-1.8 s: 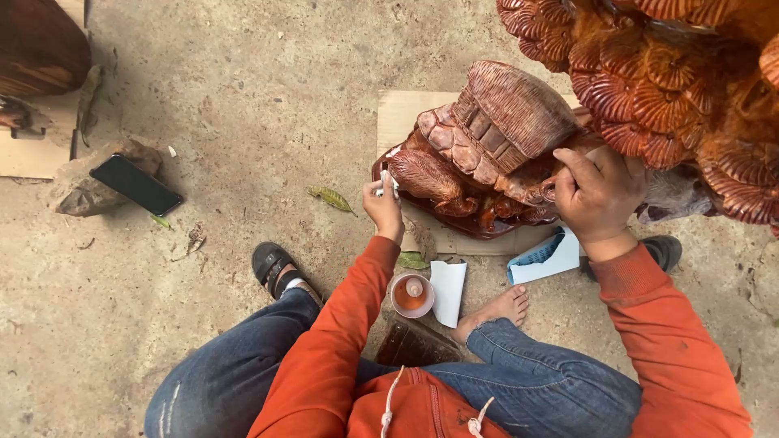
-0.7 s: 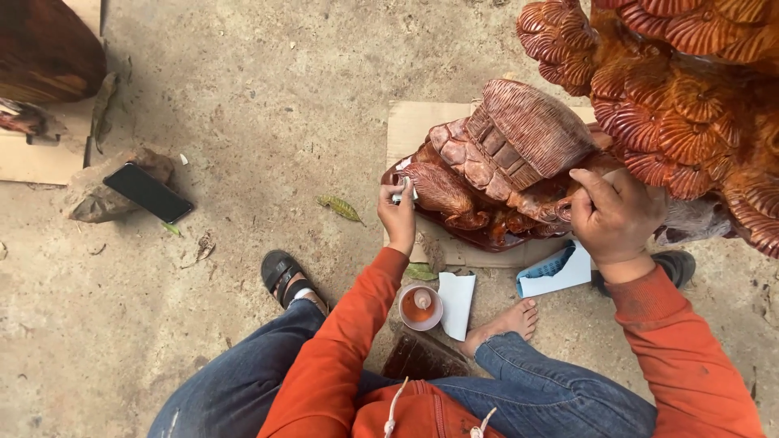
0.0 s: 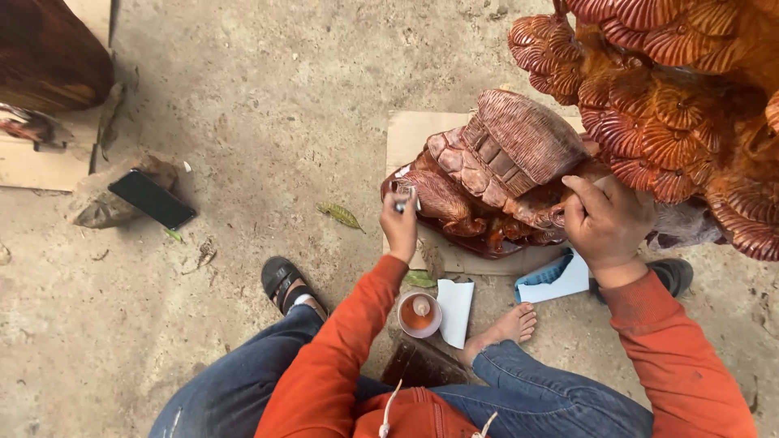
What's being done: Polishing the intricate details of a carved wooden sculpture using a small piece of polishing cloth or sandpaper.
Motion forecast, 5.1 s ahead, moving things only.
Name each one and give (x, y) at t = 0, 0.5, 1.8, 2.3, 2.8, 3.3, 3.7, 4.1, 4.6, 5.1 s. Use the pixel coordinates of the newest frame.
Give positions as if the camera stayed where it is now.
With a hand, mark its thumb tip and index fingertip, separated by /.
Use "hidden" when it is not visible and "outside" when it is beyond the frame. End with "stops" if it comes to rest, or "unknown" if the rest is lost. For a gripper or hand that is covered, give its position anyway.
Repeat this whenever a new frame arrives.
small folded piece of white sandpaper: (408, 200) (404, 184) (395, 194) (396, 176) (403, 177) (417, 171) (432, 208) (426, 262) (459, 254) (478, 233)
left hand: (414, 193)/(409, 203) (406, 184)/(407, 180) (402, 185)/(397, 184) (400, 167)/(395, 169) (411, 175)/(403, 178) (422, 172)/(418, 173) (439, 210)/(432, 205) (424, 266)/(427, 246) (432, 245)/(441, 234) (419, 234)/(449, 191)
right hand: (592, 189)/(564, 179) (592, 187)/(564, 180) (584, 192)/(564, 180) (577, 190)/(559, 185) (575, 191)/(559, 185) (573, 193)/(559, 188) (537, 223)/(525, 211) (420, 271)/(427, 260) (455, 263)/(455, 252) (463, 237)/(476, 223)

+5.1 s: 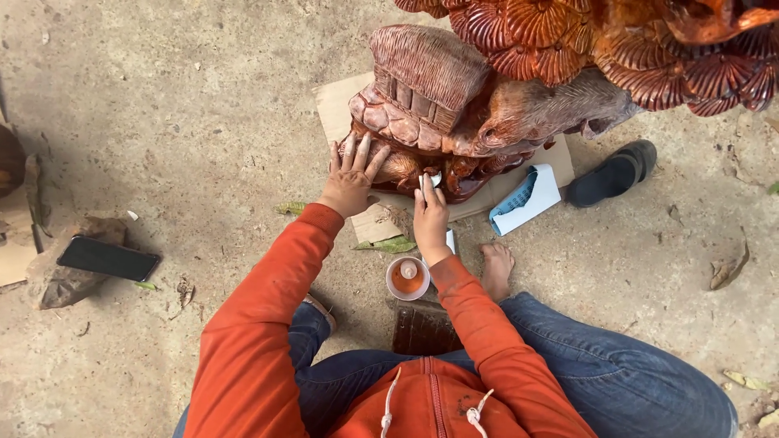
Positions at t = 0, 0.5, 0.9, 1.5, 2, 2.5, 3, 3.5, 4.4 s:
small folded piece of white sandpaper: (431, 180) (426, 178) (424, 175) (424, 164) (421, 168) (423, 172) (421, 168) (415, 185) (415, 178)
right hand: (418, 189)/(426, 171) (429, 190)/(425, 174) (425, 186)/(425, 172) (421, 173)/(413, 177) (420, 173)/(413, 167) (422, 182)/(424, 174) (421, 178)/(420, 180) (419, 194)/(421, 173) (414, 191)/(419, 171)

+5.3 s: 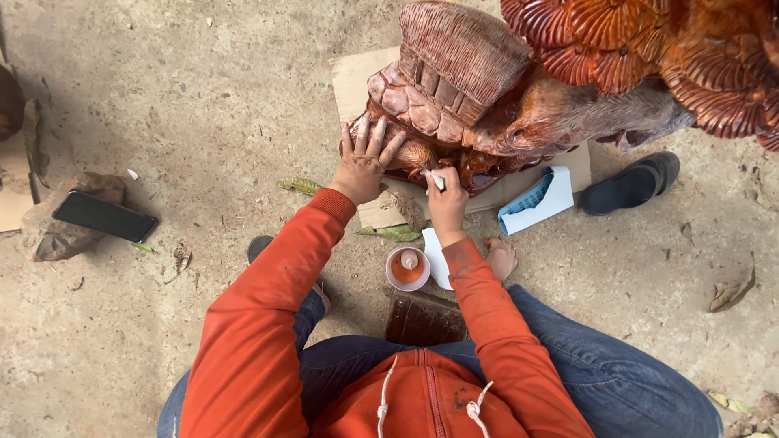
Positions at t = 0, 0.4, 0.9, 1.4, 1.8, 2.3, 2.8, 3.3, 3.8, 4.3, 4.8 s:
right hand: (427, 173)/(432, 175) (433, 163)/(437, 165) (434, 177)/(439, 181) (431, 167)/(433, 169) (429, 161)/(432, 164) (436, 166)/(437, 168) (444, 174)/(446, 179) (438, 184)/(442, 187) (419, 184)/(422, 183) (420, 183)/(424, 182) (425, 186)/(430, 187)

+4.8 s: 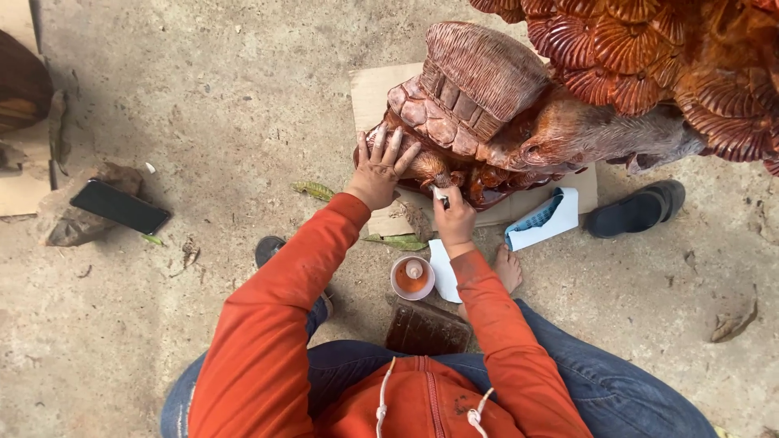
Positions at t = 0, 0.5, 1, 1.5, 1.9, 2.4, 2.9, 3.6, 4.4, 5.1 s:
small folded piece of white sandpaper: (439, 193) (437, 189) (446, 194) (440, 189) (440, 188) (455, 197) (455, 200) (430, 190) hidden hidden
right hand: (435, 197)/(441, 198) (430, 189)/(435, 190) (439, 193)/(446, 195) (431, 186)/(438, 187) (433, 186)/(439, 188) (444, 193)/(452, 194) (449, 189)/(454, 194) (450, 193)/(429, 193) (426, 204)/(422, 205) (422, 206)/(417, 207)

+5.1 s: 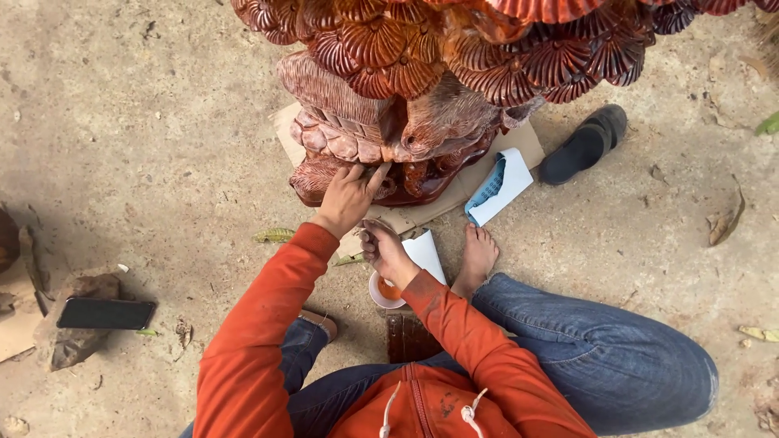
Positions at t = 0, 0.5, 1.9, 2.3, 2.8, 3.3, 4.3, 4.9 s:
small folded piece of white sandpaper: hidden hidden hidden hidden (361, 214) (363, 189) (334, 177) (331, 179)
left hand: (369, 185)/(384, 168) (358, 188)/(374, 173) (367, 181)/(378, 173) (324, 183)/(328, 180) (351, 215)/(349, 207) (342, 213)/(331, 162) (337, 213)/(319, 157) (340, 201)/(296, 156)
right hand: (365, 221)/(361, 223) (369, 221)/(363, 221) (367, 220)/(362, 222) (371, 219)/(366, 218) (369, 210)/(374, 210) (363, 198)/(358, 194) (334, 185)/(330, 182) (337, 184)/(332, 179)

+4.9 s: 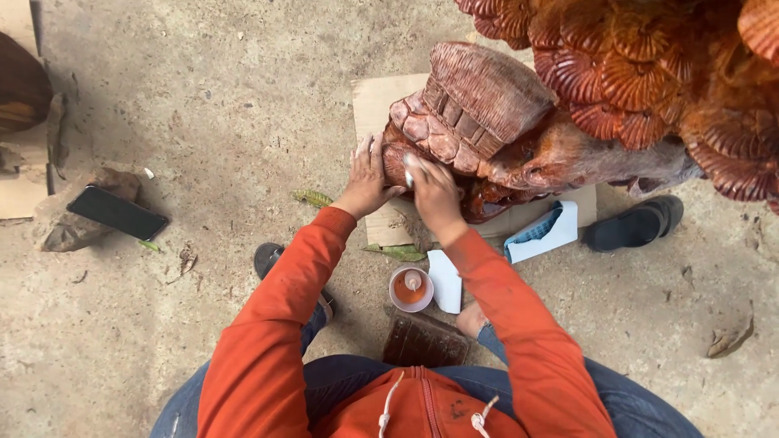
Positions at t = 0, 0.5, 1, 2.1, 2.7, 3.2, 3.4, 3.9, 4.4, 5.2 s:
small folded piece of white sandpaper: (409, 170) (420, 180) (427, 184) (382, 156) (401, 168) (411, 176) (410, 174) (414, 164) (382, 157) (404, 176)
left hand: (402, 193)/(380, 135) (398, 199)/(381, 136) (396, 199)/(380, 135) (390, 203)/(378, 135) (389, 205)/(378, 133) (386, 206)/(377, 137) (388, 203)/(377, 137) (387, 202)/(375, 136) (391, 190)/(372, 142) (397, 190)/(376, 151)
right hand: (413, 178)/(410, 171) (426, 187)/(418, 180) (436, 192)/(430, 184) (378, 171)/(373, 163) (402, 182)/(397, 176) (414, 189)/(407, 183) (413, 185)/(408, 177) (407, 177)/(407, 173) (388, 170)/(381, 163) (412, 186)/(406, 180)

